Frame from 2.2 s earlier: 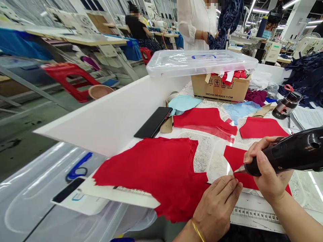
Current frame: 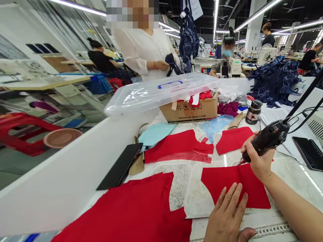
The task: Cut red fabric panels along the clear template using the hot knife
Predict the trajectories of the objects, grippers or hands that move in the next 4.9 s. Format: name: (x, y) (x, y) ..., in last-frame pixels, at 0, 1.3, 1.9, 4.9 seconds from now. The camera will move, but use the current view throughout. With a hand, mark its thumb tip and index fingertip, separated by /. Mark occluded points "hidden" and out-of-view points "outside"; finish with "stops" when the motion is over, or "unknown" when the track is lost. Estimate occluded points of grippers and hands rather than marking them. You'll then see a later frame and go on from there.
black hot knife: (267, 139) (281, 141) (293, 139) (264, 165)
red fabric panel: (235, 183) (235, 183) (235, 183) (201, 185)
left hand: (258, 239)/(247, 194) (258, 238)/(249, 196) (253, 226)/(253, 202) unknown
right hand: (245, 140)/(247, 147) (255, 139)/(263, 138) (264, 136)/(274, 134) (224, 173)/(215, 168)

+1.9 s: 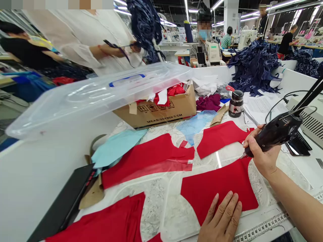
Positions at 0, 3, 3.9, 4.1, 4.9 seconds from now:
black hot knife: (277, 132) (248, 167) stops
red fabric panel: (220, 188) (183, 202) outside outside outside
right hand: (246, 135)/(256, 131) (208, 178)/(197, 175) outside outside outside

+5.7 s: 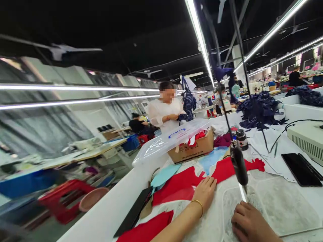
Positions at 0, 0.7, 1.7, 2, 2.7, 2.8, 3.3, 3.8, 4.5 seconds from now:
red fabric panel: (226, 169) (226, 169) (227, 206) (224, 209) (226, 204) (227, 203) (227, 206) (227, 207) (230, 205)
sheer red mesh piece: (177, 195) (177, 195) (177, 195) (177, 195) (174, 202) (175, 201) (206, 193) (209, 200) hidden
left hand: (210, 187)/(217, 182) (213, 193)/(216, 199) outside/(204, 229) (194, 212)/(201, 209) (210, 198)/(212, 202) (213, 201)/(215, 204) (199, 208)/(202, 211) (193, 224)/(199, 226) (201, 224)/(209, 222)
right hand: (235, 223)/(233, 227) (238, 221)/(235, 223) (269, 204)/(268, 203) (267, 211)/(266, 208) (223, 202)/(222, 200) (220, 199)/(221, 201) (247, 206)/(257, 217) (257, 201)/(265, 211) (271, 204)/(282, 217)

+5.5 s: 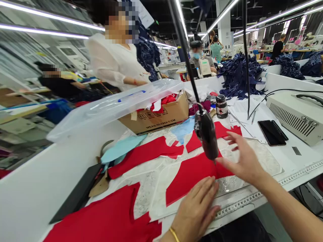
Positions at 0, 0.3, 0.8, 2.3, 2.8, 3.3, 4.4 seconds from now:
black hot knife: (207, 134) (207, 133) (266, 130) (227, 115) (228, 116) (228, 116) (169, 155)
left hand: (214, 203)/(218, 185) (245, 212)/(245, 188) (248, 211)/(247, 180) (228, 190)/(222, 165) (229, 190)/(222, 165) (230, 192)/(222, 165) (219, 209)/(205, 180)
right hand: (217, 156)/(225, 135) (206, 149)/(207, 130) (243, 137)/(251, 133) (209, 123)/(215, 115) unknown

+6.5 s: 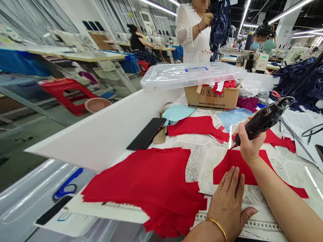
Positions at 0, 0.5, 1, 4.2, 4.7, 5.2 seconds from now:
left hand: (257, 211)/(243, 176) (256, 209)/(243, 176) (257, 211)/(242, 175) (258, 184)/(252, 161) (259, 184)/(251, 161) (260, 188)/(252, 163)

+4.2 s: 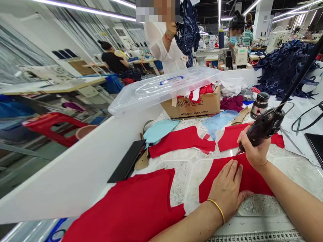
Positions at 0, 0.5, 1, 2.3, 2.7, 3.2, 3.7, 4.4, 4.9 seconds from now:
black hot knife: hidden hidden hidden (248, 173) (261, 174) (274, 171) (293, 170) (315, 172) (321, 172)
left hand: (250, 190)/(242, 166) (251, 190)/(241, 166) (252, 195)/(242, 168) (217, 185)/(227, 176) (219, 186)/(231, 180) (225, 185)/(235, 180) (228, 187)/(245, 182) (237, 187)/(256, 183) (236, 185)/(257, 180)

